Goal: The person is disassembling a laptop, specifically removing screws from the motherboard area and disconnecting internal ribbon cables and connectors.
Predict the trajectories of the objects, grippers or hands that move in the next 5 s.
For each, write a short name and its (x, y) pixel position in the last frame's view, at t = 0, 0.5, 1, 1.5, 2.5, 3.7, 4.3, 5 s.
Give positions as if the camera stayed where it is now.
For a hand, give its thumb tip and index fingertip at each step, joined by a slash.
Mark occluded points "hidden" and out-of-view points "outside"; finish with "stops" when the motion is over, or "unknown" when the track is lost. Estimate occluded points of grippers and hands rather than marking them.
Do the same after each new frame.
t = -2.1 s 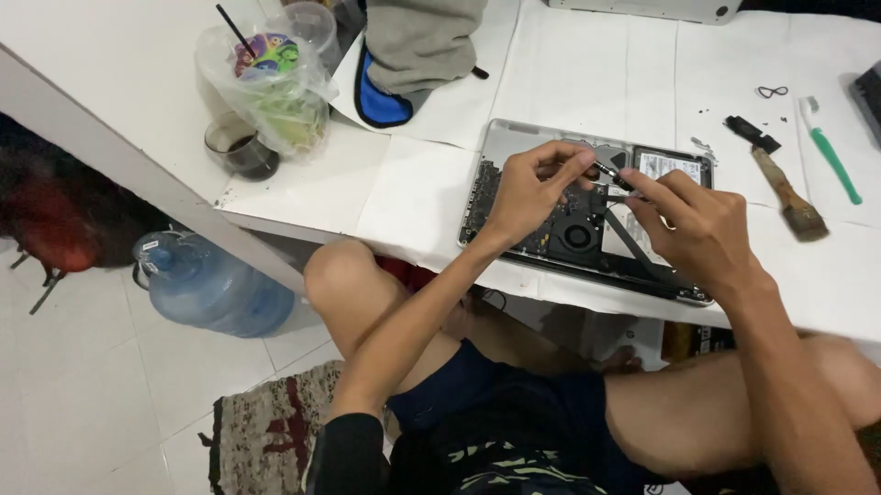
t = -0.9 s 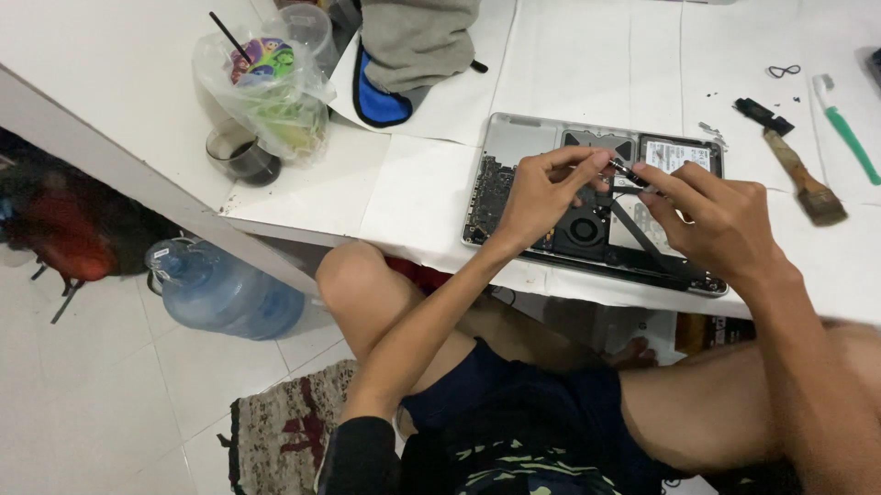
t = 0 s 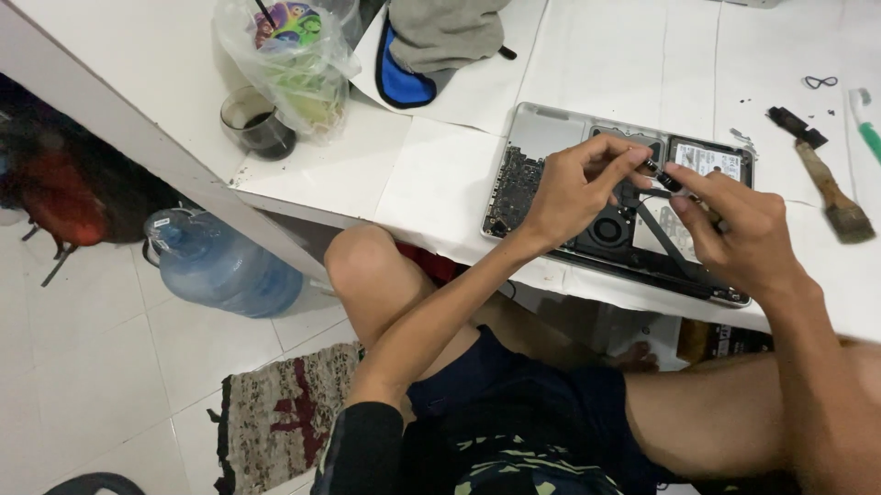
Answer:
black and white precision screwdriver: (673, 184) (670, 186) (667, 188) (675, 184) (671, 186) (726, 179) (730, 170) (744, 177)
left hand: (640, 161)/(649, 158) (639, 164)/(642, 158) (639, 166)/(641, 168) (616, 137)/(627, 131) (640, 159)/(653, 154) (660, 191)/(664, 198) (637, 169)/(645, 188) (643, 180)/(642, 181)
right hand: (676, 197)/(670, 167) (675, 198)/(666, 168) (673, 201)/(663, 172) (679, 195)/(672, 166) (673, 203)/(669, 171) (729, 161)/(753, 154) (764, 160)/(753, 158) (764, 146)/(768, 153)

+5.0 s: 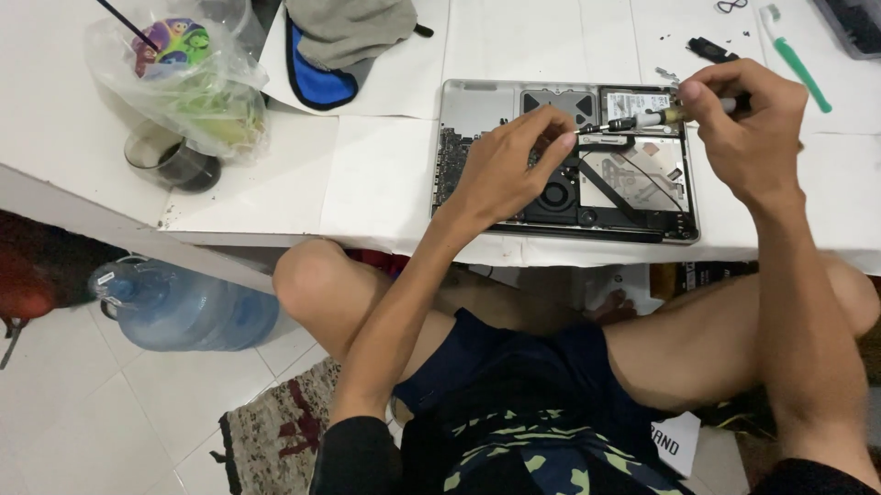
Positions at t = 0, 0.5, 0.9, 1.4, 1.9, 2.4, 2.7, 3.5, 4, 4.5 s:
black and white precision screwdriver: (669, 115) (664, 107) (660, 113) (667, 123) (659, 114) (655, 112) (650, 110) (606, 75) (612, 63) (623, 46)
left hand: (571, 140)/(572, 139) (564, 133)/(565, 137) (564, 131)/(568, 131) (568, 133)/(569, 134) (562, 130)/(565, 133) (561, 125)/(561, 130) (547, 111)/(551, 107) (537, 110)/(541, 108) (559, 120)/(560, 123) (572, 168)/(579, 147)
right hand: (682, 81)/(687, 87) (665, 99)/(694, 85) (665, 101)/(679, 98) (685, 79)/(674, 104) (666, 105)/(678, 104) (656, 120)/(669, 107) (666, 99)/(662, 98) (632, 90)/(622, 68) (646, 86)/(631, 71) (604, 120)/(612, 135)

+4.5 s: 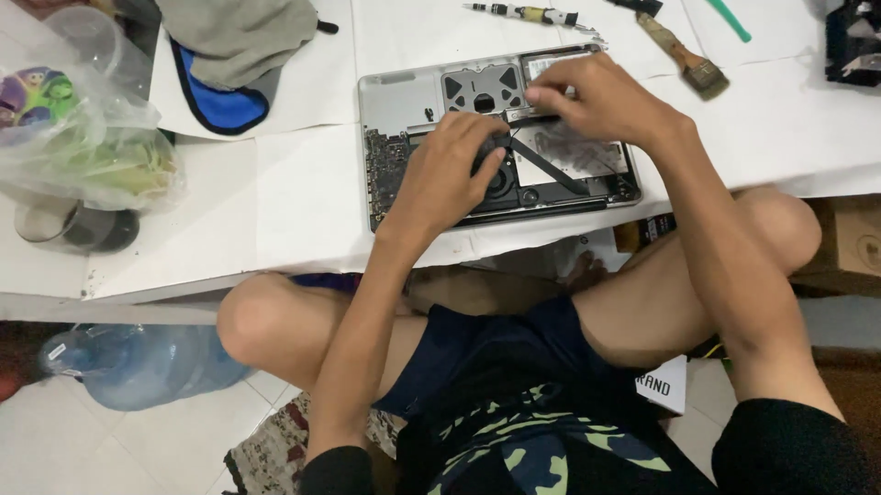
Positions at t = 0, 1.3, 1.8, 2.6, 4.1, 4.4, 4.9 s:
left hand: (503, 153)/(506, 130) (491, 161)/(489, 140) (491, 160)/(485, 134) (470, 160)/(492, 136) (464, 165)/(483, 131) stops
right hand: (527, 95)/(540, 108) (509, 156)/(520, 144) (508, 125)/(528, 146) (512, 122)/(498, 125) (508, 116)/(506, 127) (518, 116)/(510, 122) (518, 125)/(504, 123)

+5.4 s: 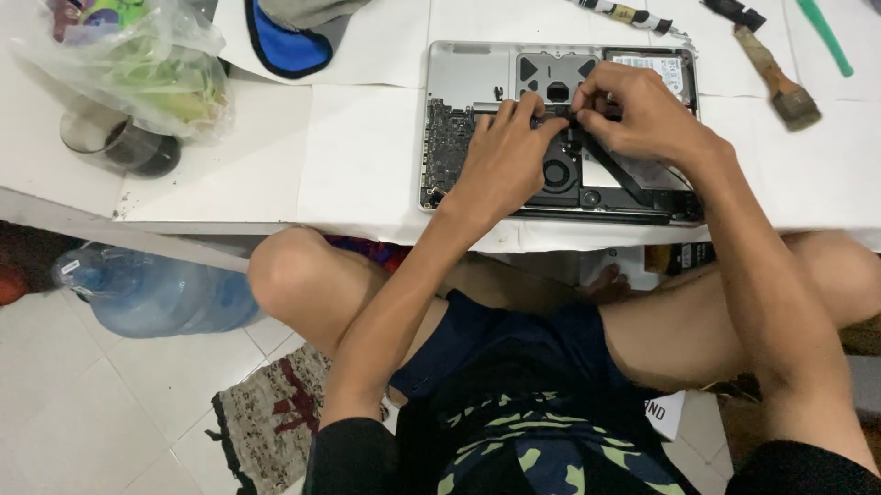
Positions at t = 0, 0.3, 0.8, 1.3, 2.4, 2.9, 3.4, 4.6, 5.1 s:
right hand: (585, 113)/(577, 114) (582, 118)/(569, 110) (578, 121)/(569, 112) (587, 121)/(578, 114) (593, 116)/(573, 115) (588, 126)/(566, 111) (590, 129)/(569, 119) (611, 133)/(575, 129) (588, 132)/(572, 113)

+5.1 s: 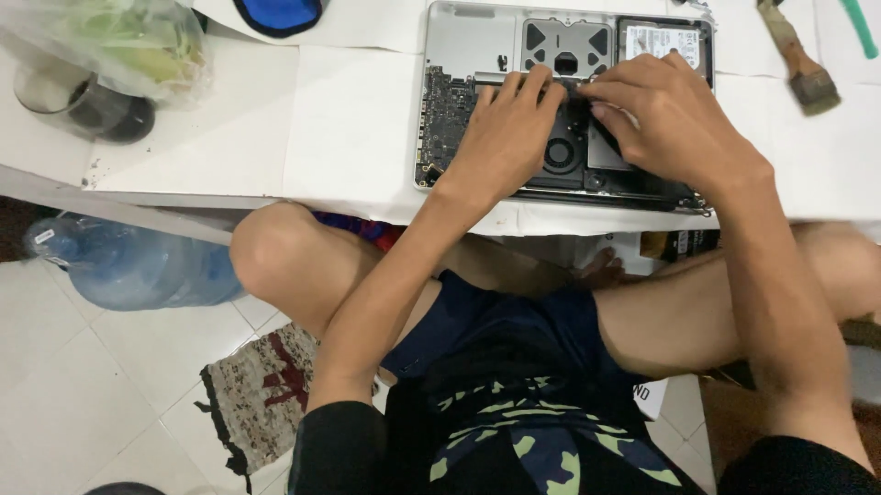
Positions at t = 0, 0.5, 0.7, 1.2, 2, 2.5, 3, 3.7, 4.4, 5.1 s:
left hand: (526, 133)/(555, 97) (523, 135)/(565, 94) (524, 142)/(564, 98) (524, 133)/(564, 93) (528, 140)/(565, 95) (521, 133)/(570, 101) (528, 130)/(569, 109) (531, 129)/(570, 108) (529, 132)/(568, 110) (532, 128)/(566, 100)
right hand: (598, 109)/(582, 87) (591, 118)/(586, 104) (591, 119)/(586, 107) (582, 117)/(584, 112) (588, 131)/(582, 111) (595, 123)/(590, 103) (599, 121)/(597, 114) (600, 122)/(599, 113) (597, 119)/(597, 110) (598, 125)/(595, 118)

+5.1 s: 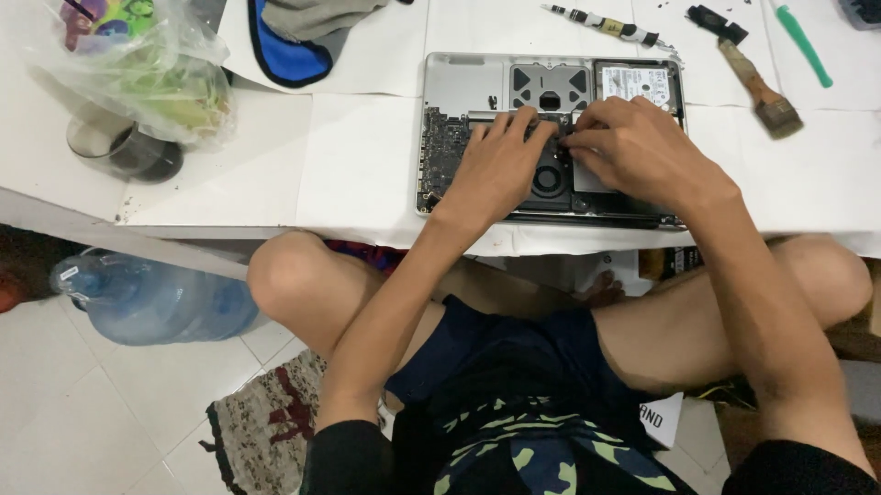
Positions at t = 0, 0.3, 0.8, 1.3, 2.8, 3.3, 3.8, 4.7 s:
left hand: (521, 159)/(550, 133) (519, 162)/(549, 126) (519, 161)/(552, 124) (535, 153)/(545, 125) (549, 106)/(543, 101) (543, 116)/(560, 111) (559, 130)/(562, 117) (557, 114)/(554, 111)
right hand: (581, 154)/(577, 148) (570, 160)/(570, 144) (584, 157)/(572, 132) (577, 159)/(571, 140) (591, 141)/(579, 120) (611, 115)/(589, 108) (592, 130)/(587, 116) (585, 125)/(579, 111)

